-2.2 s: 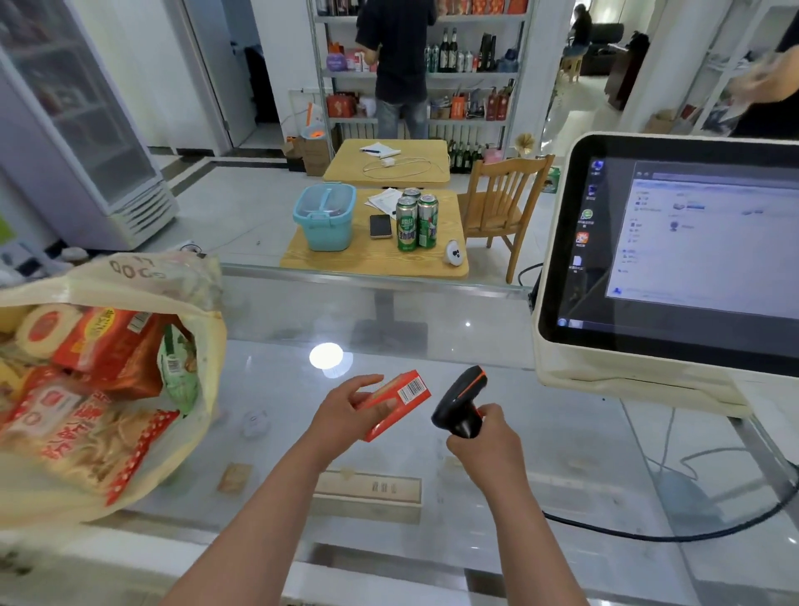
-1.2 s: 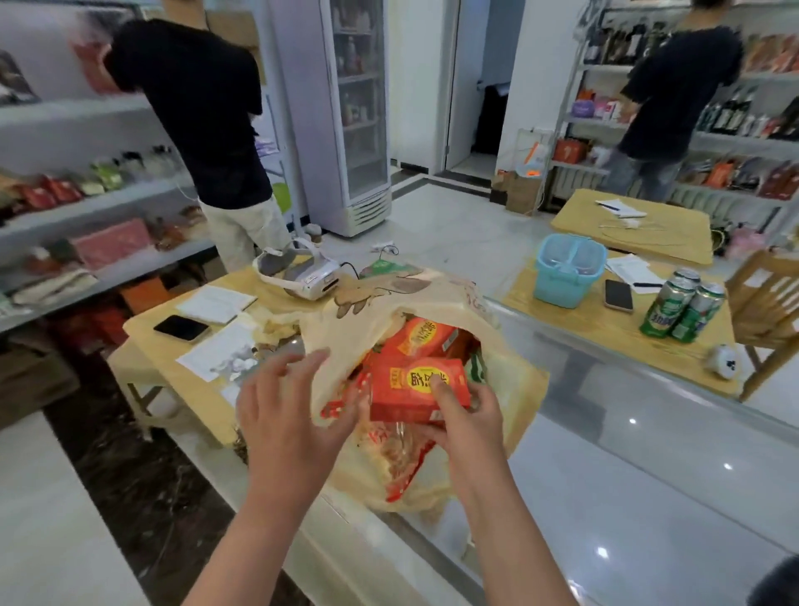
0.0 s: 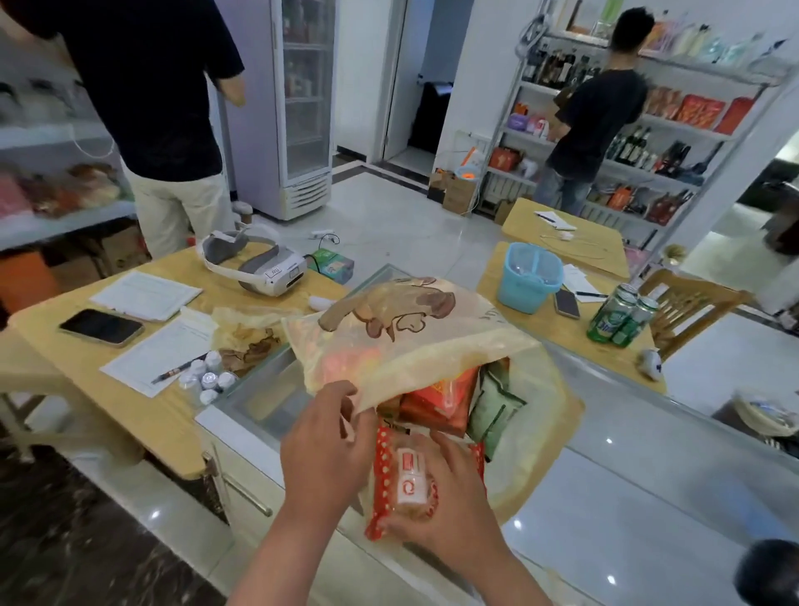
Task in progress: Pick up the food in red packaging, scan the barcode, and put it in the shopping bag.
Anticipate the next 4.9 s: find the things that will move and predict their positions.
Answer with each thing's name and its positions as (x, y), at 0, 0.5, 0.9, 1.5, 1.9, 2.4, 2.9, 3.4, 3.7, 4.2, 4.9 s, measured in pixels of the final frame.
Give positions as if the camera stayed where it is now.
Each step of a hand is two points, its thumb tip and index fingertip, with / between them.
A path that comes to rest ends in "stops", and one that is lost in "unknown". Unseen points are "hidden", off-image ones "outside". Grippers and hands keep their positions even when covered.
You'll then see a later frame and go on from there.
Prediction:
pale yellow plastic shopping bag: (431, 381) (436, 380) (427, 366) (427, 380) (426, 401) (415, 381) (407, 327) (431, 302) (433, 290) (431, 309) (417, 374)
snack bag with red polka-dot edges: (416, 481) (429, 418) (384, 345) (400, 351) (447, 372) (447, 372) (447, 372) hidden hidden hidden hidden
left hand: (365, 401)/(357, 389) (346, 347)/(345, 349) (341, 327)/(345, 337) (354, 352)/(355, 354) (384, 400)/(380, 387) (294, 443)/(307, 436) (272, 288)/(296, 291) (292, 183)/(309, 194) (298, 156)/(322, 161) (338, 227)/(350, 218) (396, 399)/(381, 372)
right hand: (375, 521)/(404, 431) (440, 454)/(431, 378) (372, 357)/(365, 306) (396, 357)/(377, 323) (532, 426)/(566, 384) (611, 380)/(590, 362) (645, 300)/(631, 289) (629, 225)/(612, 211) (589, 179)/(572, 170) (604, 269)/(595, 255) (512, 444)/(509, 418)

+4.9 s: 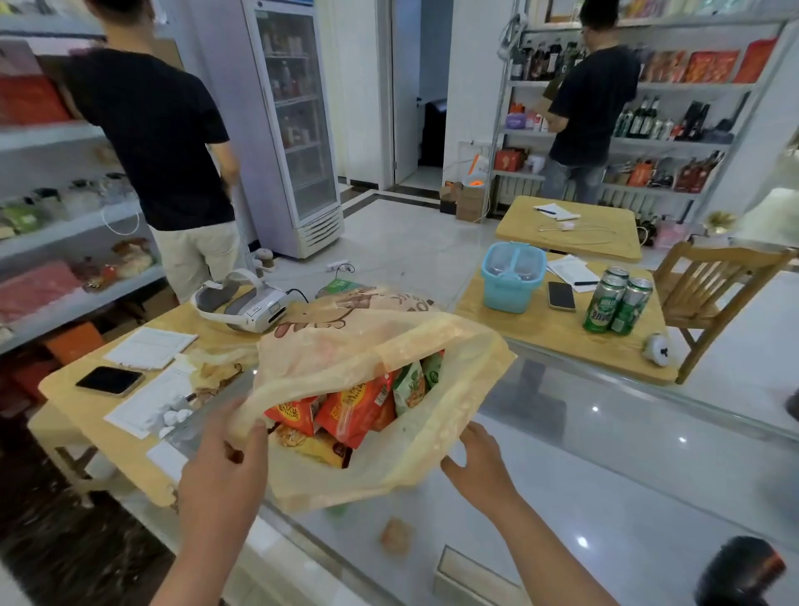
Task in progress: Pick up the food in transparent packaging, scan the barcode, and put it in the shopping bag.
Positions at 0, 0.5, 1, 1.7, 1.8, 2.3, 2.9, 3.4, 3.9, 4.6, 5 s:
black barcode scanner: (739, 572) (739, 572) (739, 572) (739, 572) (739, 572) (730, 590) outside outside outside stops
pale yellow plastic shopping bag: (372, 390) (361, 408) (348, 387) stops
small snack in transparent wrapper: hidden hidden (498, 466) (642, 551) (637, 560) (632, 563) (626, 547) stops
left hand: (258, 417)/(247, 393) (397, 453)/(417, 444) (474, 490)/(490, 483) (572, 516)/(596, 529) (565, 512)/(585, 524) (588, 513)/(585, 516) (575, 499)/(580, 504) stops

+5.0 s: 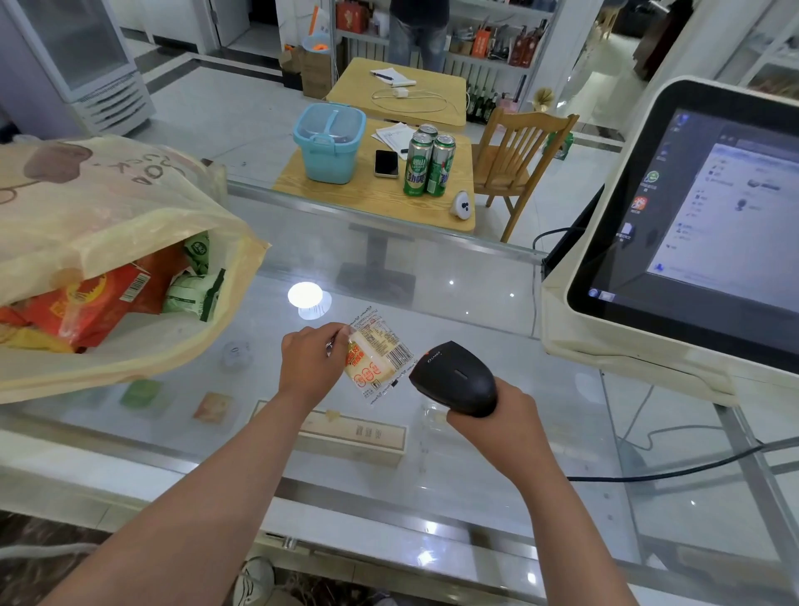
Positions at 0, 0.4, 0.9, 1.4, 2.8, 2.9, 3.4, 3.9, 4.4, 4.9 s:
black barcode scanner: (454, 381) (453, 368) (458, 365) (458, 365) (458, 365) (458, 365) (458, 365) (458, 365) (458, 365) hidden
pale yellow plastic shopping bag: (119, 265) (119, 265) (119, 265) (119, 265) (118, 283) (125, 283) (139, 288) (130, 284) (126, 261) (122, 190)
small snack in transparent wrapper: (376, 354) (377, 355) (348, 314) (243, 289) hidden hidden hidden hidden hidden hidden
snack bag with red polka-dot edges: hidden hidden hidden hidden (100, 209) (98, 214) (103, 262) (103, 262) (103, 262) hidden
left hand: (340, 327)/(349, 331) (345, 326)/(352, 335) (306, 300)/(324, 297) (216, 312)/(228, 296) outside outside outside outside outside outside
right hand: (457, 413)/(471, 413) (447, 402)/(455, 383) (408, 354)/(426, 327) (244, 299)/(230, 289) (62, 248)/(83, 243) (72, 244)/(94, 215) (174, 278)/(178, 249) (241, 265)/(233, 259) (233, 204)/(209, 197) outside

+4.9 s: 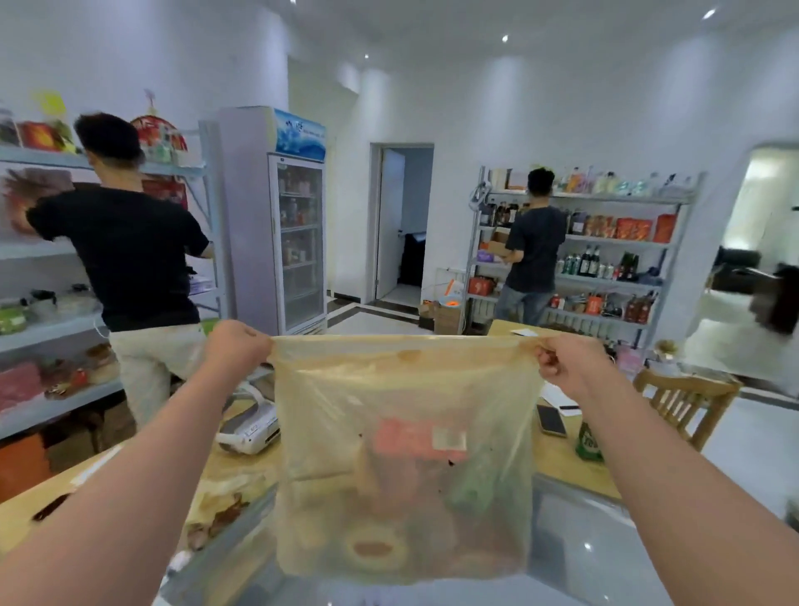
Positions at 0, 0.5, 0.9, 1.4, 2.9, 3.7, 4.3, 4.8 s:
pale yellow plastic shopping bag: (403, 456) (410, 447) (406, 444) (408, 440) (413, 430) (410, 426) (405, 427) (409, 450)
left hand: (258, 344)/(265, 347) (291, 333)/(285, 343) (292, 329)/(294, 333) (289, 312)/(281, 305) (317, 320)/(326, 316) (310, 327)/(302, 331) (304, 341)/(299, 349) (277, 373)/(315, 346)
right hand: (550, 354)/(541, 341) (538, 353)/(539, 352) (517, 351)/(517, 350) (540, 327)/(535, 338) (540, 342)/(523, 335) (518, 335)/(511, 342) (479, 356)/(494, 362) (528, 426)/(499, 378)

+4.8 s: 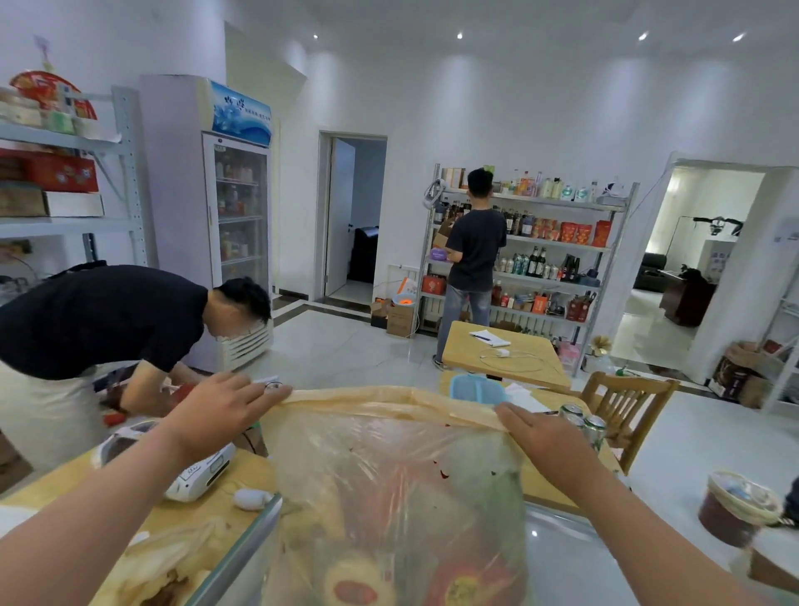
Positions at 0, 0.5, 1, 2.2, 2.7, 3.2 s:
pale yellow plastic shopping bag: (395, 500) (396, 518) (400, 515) (404, 508) (399, 518) (399, 526)
left hand: (226, 421)/(279, 383) (263, 438)/(264, 433) (400, 426)/(412, 408) (364, 435)/(376, 432) (336, 443)/(336, 448) (316, 460)/(311, 463)
right hand: (541, 472)/(507, 416) (517, 474)/(499, 436) (445, 422)/(438, 410) (470, 463)/(467, 458) (471, 448)/(455, 433) (467, 469)/(462, 465)

